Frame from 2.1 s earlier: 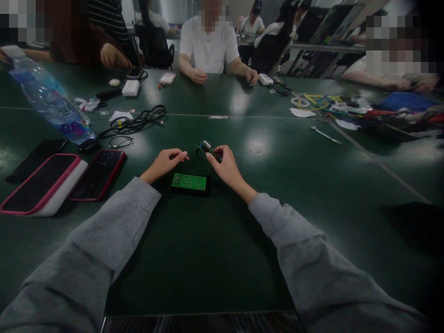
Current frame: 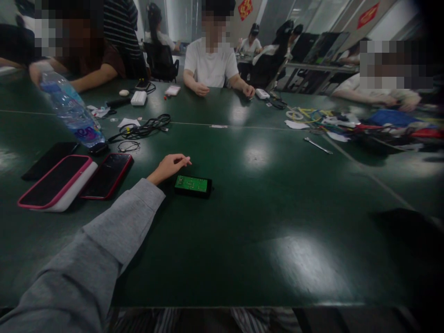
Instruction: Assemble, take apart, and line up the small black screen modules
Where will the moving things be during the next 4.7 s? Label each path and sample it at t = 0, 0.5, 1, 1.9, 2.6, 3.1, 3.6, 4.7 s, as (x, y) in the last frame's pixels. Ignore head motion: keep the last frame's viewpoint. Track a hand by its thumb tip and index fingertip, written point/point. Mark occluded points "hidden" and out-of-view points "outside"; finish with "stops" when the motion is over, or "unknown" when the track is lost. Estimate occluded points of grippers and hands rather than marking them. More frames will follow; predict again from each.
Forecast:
green circuit board with small screen: (192, 184) (192, 184) (192, 184) (192, 184) (195, 183) (204, 172) stops
green circuit board with small screen: hidden hidden (386, 209) (205, 166) (200, 169) (204, 160) stops
black plastic module case: (193, 191) (193, 191) (193, 191) (193, 191) (195, 190) (204, 178) stops
black plastic module case: hidden hidden (373, 225) (204, 172) (199, 174) (204, 164) stops

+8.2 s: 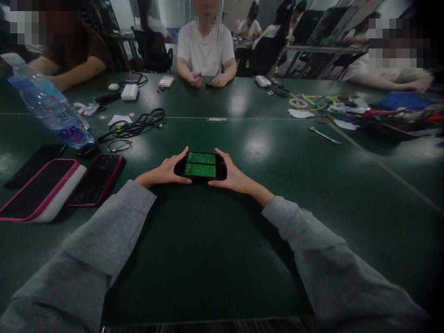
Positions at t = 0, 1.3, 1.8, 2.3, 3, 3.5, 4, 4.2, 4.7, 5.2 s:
green circuit board with small screen: (201, 158) (205, 154) (206, 153) (207, 153) (206, 152) (205, 150) (208, 155) (208, 156) (203, 163) (202, 160)
black plastic module case: (201, 161) (205, 157) (206, 156) (207, 156) (206, 155) (205, 153) (208, 158) (208, 159) (203, 166) (203, 162)
left hand: (189, 183)/(190, 146) (191, 174)/(191, 149) (188, 152)/(189, 140) unknown
right hand: (210, 186)/(214, 148) (208, 179)/(217, 147) (208, 179)/(217, 147) (209, 179)/(218, 146) (208, 180)/(218, 145) (209, 178)/(219, 144) (208, 181)/(216, 149) (208, 183)/(215, 153) (207, 191)/(210, 158) (209, 185)/(212, 155)

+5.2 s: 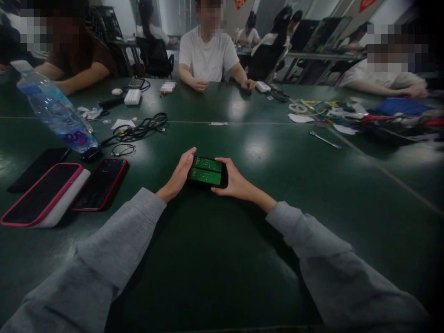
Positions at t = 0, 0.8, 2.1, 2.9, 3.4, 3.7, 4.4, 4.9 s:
green circuit board with small screen: (206, 176) (254, 145) (215, 151) hidden hidden (210, 157) (226, 146) (226, 146)
green circuit board with small screen: (207, 165) (264, 142) (256, 144) stops
black plastic module case: (205, 183) (248, 148) (211, 157) (199, 160) (201, 158) (209, 154) (233, 138) (202, 151)
black plastic module case: (207, 167) (264, 145) (254, 149) stops
left hand: (192, 155)/(197, 148) (193, 156)/(199, 151) (197, 158)/(202, 152) (196, 158)/(190, 148) (201, 153)/(193, 149) (202, 142)/(200, 153) (188, 148)/(184, 158) (183, 141)/(184, 153)
right hand: (213, 189)/(216, 160) (249, 155)/(269, 139) (215, 168)/(210, 152) (212, 157)/(205, 157) (200, 171)/(202, 152) (206, 164)/(212, 145) (224, 151)/(239, 130) (198, 160)/(206, 143)

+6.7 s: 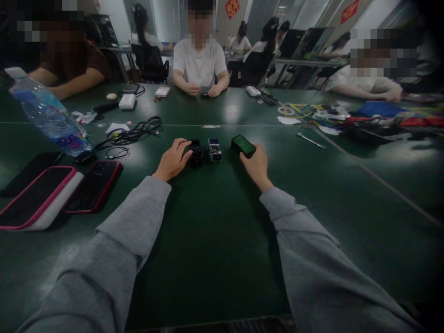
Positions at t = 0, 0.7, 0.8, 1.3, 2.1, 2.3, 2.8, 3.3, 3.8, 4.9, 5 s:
green circuit board with small screen: (243, 144) (241, 147) (239, 147) (229, 147) stops
black plastic module case: (242, 148) (239, 152) (241, 147) (229, 144) (251, 133) (254, 140) (249, 142) (251, 147) stops
left hand: (192, 151)/(191, 143) (193, 152)/(192, 144) (193, 152)/(192, 144) (193, 153)/(192, 145) (189, 149)/(190, 143) (190, 149)/(190, 143) (196, 157)/(195, 147) stops
right hand: (243, 154)/(251, 145) (241, 155)/(247, 142) (242, 154)/(245, 140) (228, 156)/(228, 142) (247, 147)/(254, 129) (251, 149)/(259, 135) (239, 149)/(236, 145) (232, 152)/(229, 153) (215, 163)/(211, 150) (231, 150)/(230, 144) (230, 152)/(229, 144)

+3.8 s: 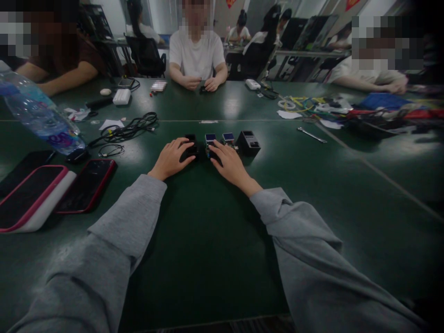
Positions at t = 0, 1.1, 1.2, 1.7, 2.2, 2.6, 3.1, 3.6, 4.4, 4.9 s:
black plastic module case: (248, 143) (248, 143) (248, 143) (248, 143) (244, 142) (242, 144) (238, 144) stops
left hand: (194, 157)/(194, 145) (193, 157)/(193, 144) (193, 157)/(193, 144) (193, 157)/(193, 144) (193, 157)/(193, 144) (193, 156)/(193, 144) (192, 154)/(193, 144) (192, 153)/(193, 144) (176, 150)/(181, 155) (178, 153)/(179, 161)
right hand: (212, 160)/(207, 146) (228, 146)/(227, 140) (227, 148)/(226, 140) (223, 151)/(221, 141) (237, 142)/(237, 133) (245, 145)/(246, 138) (238, 146)/(240, 141) stops

